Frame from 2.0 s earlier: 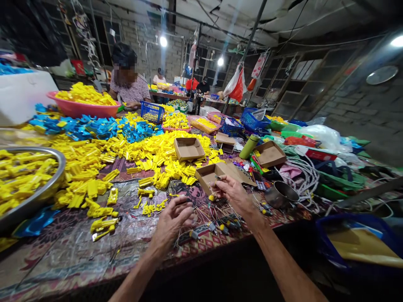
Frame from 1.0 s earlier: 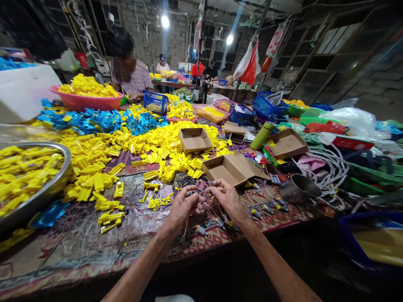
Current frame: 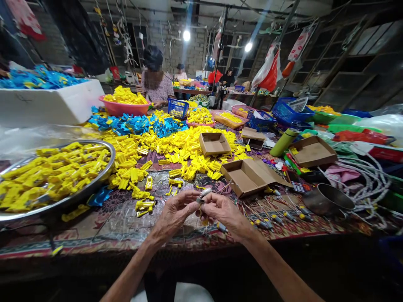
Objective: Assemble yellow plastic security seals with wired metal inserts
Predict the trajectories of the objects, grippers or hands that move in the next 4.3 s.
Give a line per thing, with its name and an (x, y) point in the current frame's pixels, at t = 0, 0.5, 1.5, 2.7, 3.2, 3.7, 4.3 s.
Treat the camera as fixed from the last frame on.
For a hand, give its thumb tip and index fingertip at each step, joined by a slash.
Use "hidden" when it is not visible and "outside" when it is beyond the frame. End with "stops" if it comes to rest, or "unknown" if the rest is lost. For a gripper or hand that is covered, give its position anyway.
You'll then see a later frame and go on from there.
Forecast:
small wired metal insert with yellow cap: (203, 213) (180, 214) (175, 235) (177, 231) (176, 232) (179, 232) (180, 233)
left hand: (201, 204)/(204, 200) (181, 199)/(182, 203) (171, 205)/(170, 199) (168, 210)/(170, 202) (166, 208)/(168, 202) (169, 208)/(170, 203) (171, 206)/(172, 200)
right hand: (198, 205)/(202, 208) (182, 212)/(183, 214) (179, 235)/(177, 231) (178, 236)/(178, 226) (177, 236)/(178, 230) (179, 235)/(182, 235) (182, 229)/(183, 231)

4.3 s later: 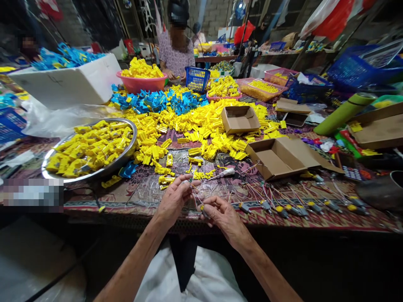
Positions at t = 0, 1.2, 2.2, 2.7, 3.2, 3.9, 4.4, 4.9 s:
small wired metal insert with yellow cap: (201, 208) (196, 199) (197, 196) (197, 196) hidden hidden hidden hidden
left hand: (191, 182)/(192, 177) (190, 183)/(190, 176) (196, 181)/(196, 175) (193, 187)/(193, 182) (196, 189)/(194, 183) (222, 205)/(230, 197) (226, 194)/(234, 191) (221, 190)/(229, 188)
right hand: (204, 205)/(204, 206) (204, 202)/(210, 187) (198, 201)/(202, 190) (202, 198)/(199, 199) (216, 198)/(217, 205) (248, 193)/(247, 198) (262, 175)/(258, 168) (261, 165)/(256, 163)

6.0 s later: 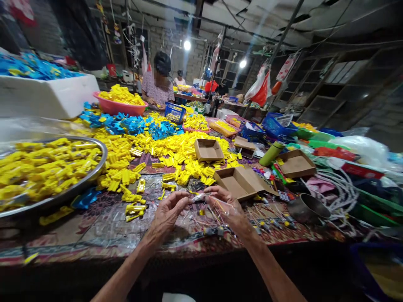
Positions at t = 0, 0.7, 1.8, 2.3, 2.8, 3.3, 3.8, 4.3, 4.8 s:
small wired metal insert with yellow cap: (202, 208) (162, 223) (152, 236) (157, 239) (156, 243) (154, 245) (152, 249) (155, 247) (155, 239)
left hand: (190, 199)/(192, 197) (156, 211)/(158, 214) (139, 207)/(141, 208) (145, 214)/(146, 210) (142, 217)/(144, 214) (141, 217)/(142, 214) (142, 219)/(145, 214) (143, 218)/(146, 215) (146, 220)/(148, 216)
right hand: (207, 197)/(205, 193) (158, 218)/(154, 207) (148, 239)/(152, 231) (158, 239)/(156, 233) (155, 245)/(156, 237) (153, 247)/(155, 244) (152, 247)/(156, 247) (154, 244)/(157, 246) (157, 238)/(158, 227)

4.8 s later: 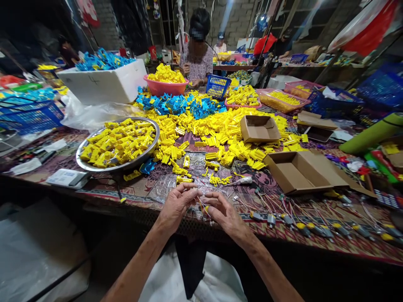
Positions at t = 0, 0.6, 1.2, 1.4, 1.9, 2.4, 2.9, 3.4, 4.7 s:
small wired metal insert with yellow cap: (205, 208) (202, 206) (196, 204) (197, 204) (199, 204) (197, 202) (198, 201) (196, 203) (201, 204)
right hand: (207, 207)/(206, 199) (211, 204)/(219, 196) (223, 268)/(219, 251) (211, 272)/(213, 237) (209, 280)/(209, 240) (209, 285)/(209, 242) (194, 286)/(199, 244) (205, 237)/(209, 234) (204, 195)/(203, 197)

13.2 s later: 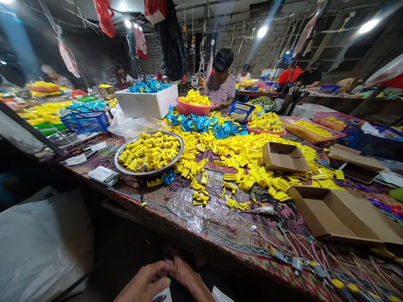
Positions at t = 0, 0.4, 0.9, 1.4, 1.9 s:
left hand: (168, 281)/(173, 272) (160, 261)/(162, 262) (160, 261)/(163, 262) (164, 273)/(164, 274) (200, 204)/(201, 195)
right hand: (166, 262)/(164, 254) (167, 262)/(162, 257) (161, 271)/(163, 246) (164, 275)/(168, 248) (175, 275)/(175, 260)

